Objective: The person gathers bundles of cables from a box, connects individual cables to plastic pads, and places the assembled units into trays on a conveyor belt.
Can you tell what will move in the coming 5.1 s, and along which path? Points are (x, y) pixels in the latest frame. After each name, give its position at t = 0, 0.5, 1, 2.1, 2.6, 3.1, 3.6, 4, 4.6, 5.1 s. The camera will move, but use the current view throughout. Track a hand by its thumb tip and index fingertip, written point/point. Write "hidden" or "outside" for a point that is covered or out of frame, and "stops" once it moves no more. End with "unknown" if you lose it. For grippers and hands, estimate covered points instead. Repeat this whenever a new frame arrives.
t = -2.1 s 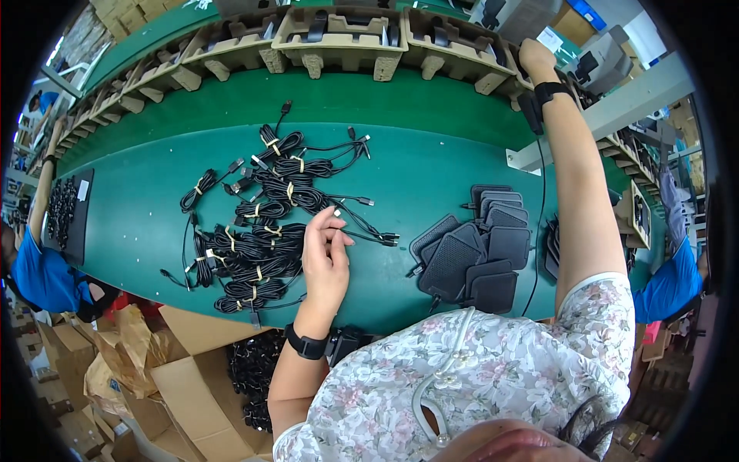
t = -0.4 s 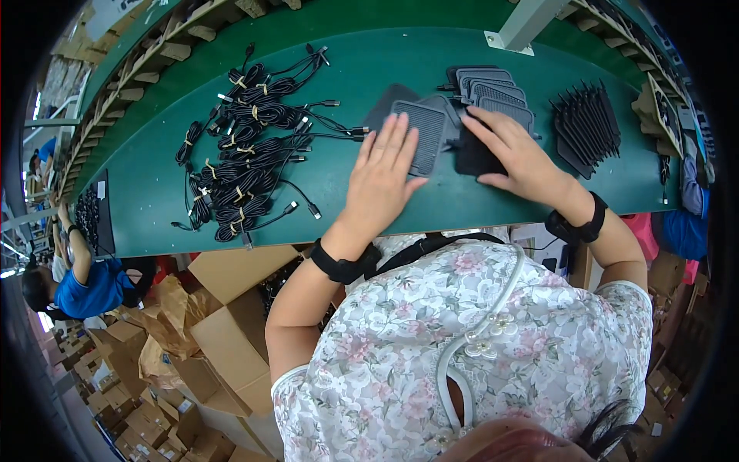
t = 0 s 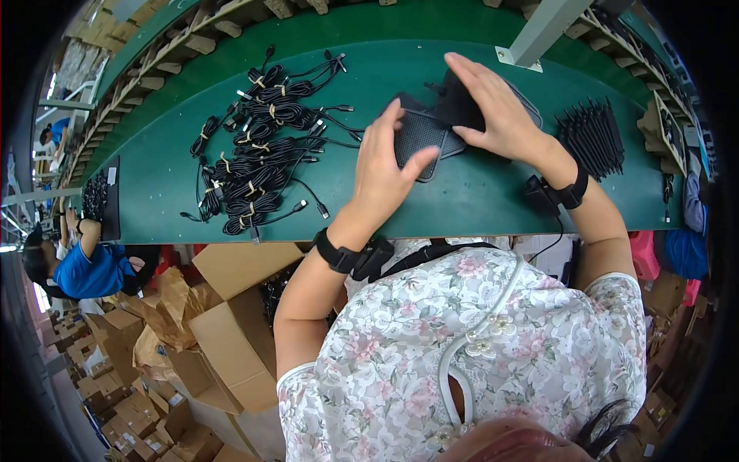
black plastic pad: (460, 102) (428, 113) outside hidden hidden hidden hidden hidden hidden hidden
black plastic pad: (419, 143) (424, 158) stops
coiled black USB cable: (284, 91) (284, 91) (284, 91) (292, 85) (285, 65) (301, 42) (396, 113) outside hidden hidden
left hand: (432, 155)/(410, 113) (375, 97)/(383, 106) (377, 146)/(376, 123) (365, 161)/(366, 151) (367, 134)/(375, 130) (383, 78)/(368, 66) (404, 120)/(409, 99) (382, 118)/(372, 93) (382, 126)/(374, 98) (382, 129)/(376, 103)
right hand: (464, 126)/(449, 64) (473, 79)/(433, 53) outside (304, 68)/(304, 55) (295, 37)/(305, 39) outside/(325, 11) (431, 102)/(396, 82) unknown

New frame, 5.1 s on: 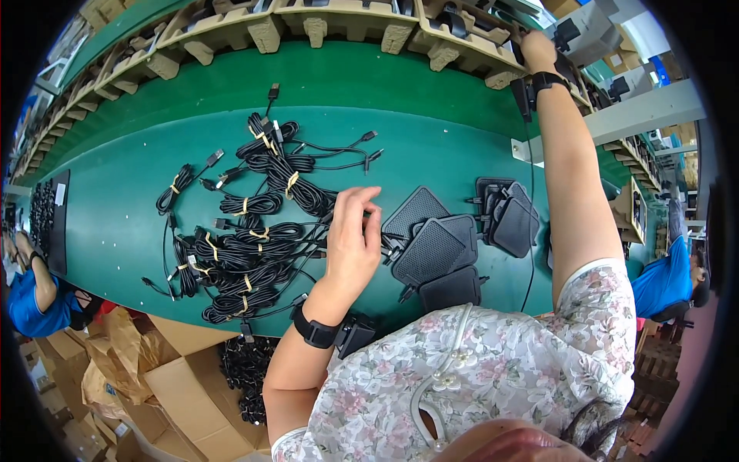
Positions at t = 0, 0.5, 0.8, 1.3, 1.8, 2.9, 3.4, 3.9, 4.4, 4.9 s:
black plastic pad: (450, 291) (450, 291) (450, 291) (450, 291) (434, 274) (527, 52) (528, 40) hidden hidden hidden
black plastic pad: (428, 253) (428, 253) (428, 253) (409, 252) (418, 212) (427, 195) stops
black plastic pad: (413, 214) (413, 214) (413, 214) (404, 208) (389, 222) (406, 233) stops
coiled black USB cable: (274, 136) (274, 136) (274, 136) (274, 136) (274, 136) (274, 136) (274, 136) (274, 136) (276, 126) (353, 90)
left hand: (377, 214)/(377, 190) (375, 205)/(379, 189) (377, 206)/(375, 195) (399, 226)/(392, 214) (380, 199)/(373, 188) (385, 201)/(388, 191) (401, 221)/(409, 211) (390, 222)/(404, 215) (377, 192)/(386, 185) (389, 177)/(393, 163)
right hand: (523, 30)/(529, 34) (528, 41)/(533, 39) (440, 136)/(436, 105) (416, 212)/(416, 186) (436, 252)/(435, 218) (542, 38)/(546, 31) (541, 39)/(546, 38) (354, 86)/(352, 75) (276, 134)/(270, 118) (353, 86)/(336, 59)

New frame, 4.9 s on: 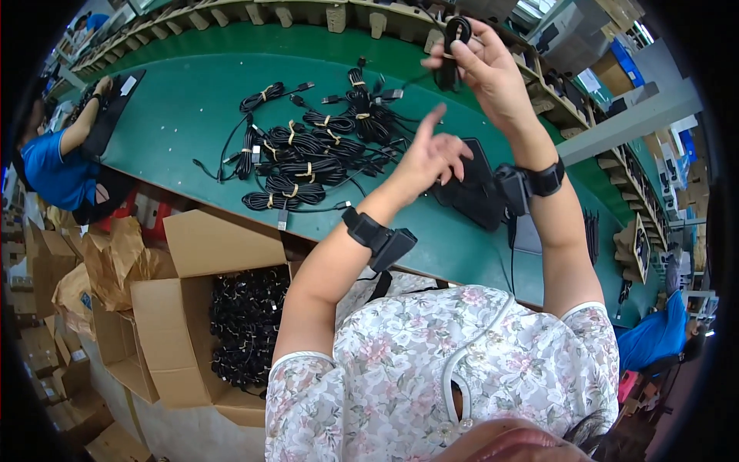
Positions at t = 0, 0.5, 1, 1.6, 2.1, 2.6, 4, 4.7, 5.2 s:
black plastic pad: (471, 162) (471, 162) (471, 162) (471, 162) (471, 162) (471, 162) (583, 82) hidden hidden
coiled black USB cable: (453, 52) (430, 133) (566, 73) hidden hidden hidden hidden hidden hidden
coiled black USB cable: (366, 118) (366, 118) (366, 118) (366, 118) (366, 118) (366, 118) (366, 118) (366, 118) (423, 79)
left hand: (456, 138)/(460, 132) (446, 144)/(442, 128) (440, 163)/(440, 142) (451, 182)/(458, 163) (450, 185)/(459, 167) (447, 172)/(453, 157) (432, 176)/(446, 165) (444, 183)/(452, 182) (457, 144)/(454, 136)
right hand: (454, 49)/(444, 33) (448, 145)/(434, 115) (570, 75)/(566, 58) (591, 94)/(592, 93) (584, 99)/(585, 97) (584, 92)/(586, 89) (595, 77)/(601, 78) (410, 86)/(423, 87) (430, 71)/(426, 78)

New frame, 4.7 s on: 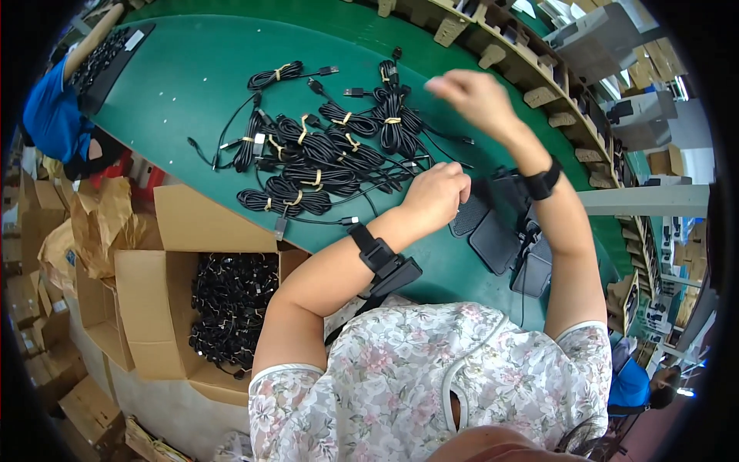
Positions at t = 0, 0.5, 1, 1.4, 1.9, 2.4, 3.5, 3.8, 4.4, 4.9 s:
black plastic pad: (495, 243) (495, 243) (495, 243) (495, 243) (495, 243) (495, 243) (487, 228) (523, 160) (583, 90) hidden
coiled black USB cable: (393, 121) (460, 90) (460, 139) (597, 102) hidden hidden hidden hidden hidden hidden
left hand: (454, 191)/(463, 192) (475, 157)/(472, 146) (456, 136)/(457, 131) (459, 165)/(458, 146) (453, 174)/(452, 157) (453, 175)/(453, 163) (446, 163)/(446, 159) (445, 163)/(446, 160) (448, 177)/(449, 174) (445, 178)/(448, 171)
right hand: (437, 86)/(449, 88) (465, 79)/(458, 84) (474, 145)/(472, 126) (596, 100)/(600, 96) (580, 98)/(587, 101) (575, 97)/(580, 101) (479, 230)/(490, 194) (536, 138)/(541, 136) (593, 86)/(599, 89) (404, 92)/(413, 81)

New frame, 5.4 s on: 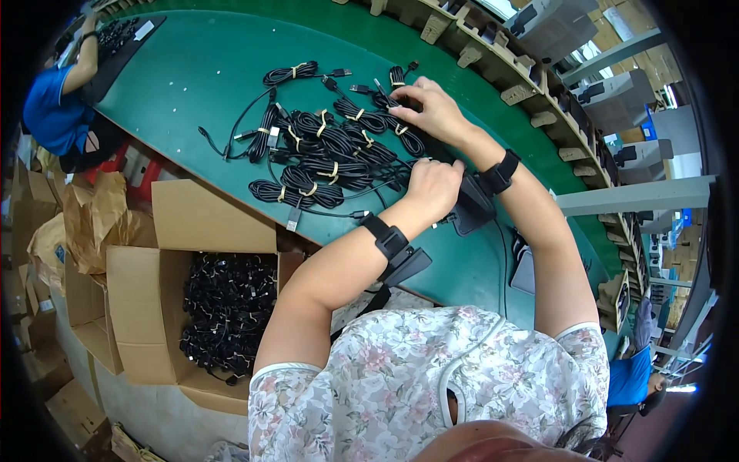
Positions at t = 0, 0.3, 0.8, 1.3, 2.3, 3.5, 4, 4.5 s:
black plastic pad: (472, 213) (472, 213) (472, 213) (472, 213) (472, 213) (472, 213) (472, 213) (462, 200)
coiled black USB cable: (404, 106) (426, 80) (492, 76) (504, 116) (594, 111) hidden hidden hidden
left hand: (450, 184)/(455, 171) (465, 157)/(460, 142) (466, 119)/(481, 125) (495, 158)/(497, 162) (457, 158)/(452, 143) (431, 151)/(431, 139) (440, 143)/(439, 137) (453, 161)/(450, 143)
right hand: (392, 114)/(399, 97) (418, 79)/(419, 73) (486, 94)/(485, 69) (525, 108)/(509, 99) (595, 109)/(598, 105) (560, 94)/(563, 97) (571, 119)/(569, 108) (451, 222)/(455, 171)

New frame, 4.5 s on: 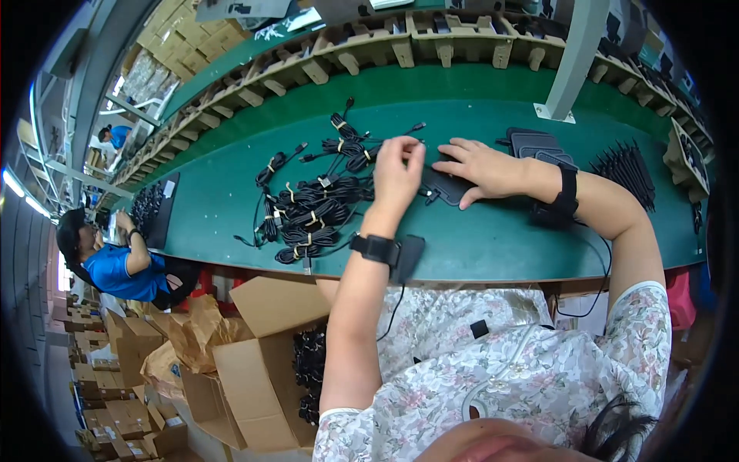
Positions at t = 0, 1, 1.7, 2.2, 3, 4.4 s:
black plastic pad: (448, 182) outside (496, 18) hidden hidden hidden
coiled black USB cable: (364, 157) (364, 157) (364, 157) (381, 154) (406, 86) hidden
left hand: (428, 154)/(417, 141) (433, 156)/(430, 156) (438, 150)/(434, 151) (467, 164)/(461, 162) (476, 152)/(456, 119) (425, 154)/(405, 134)
right hand: (467, 209)/(440, 161) outside (498, 8)/(499, 4) (400, 161)/(392, 146) (415, 69)/(409, 78) (489, 4)/(491, 4)

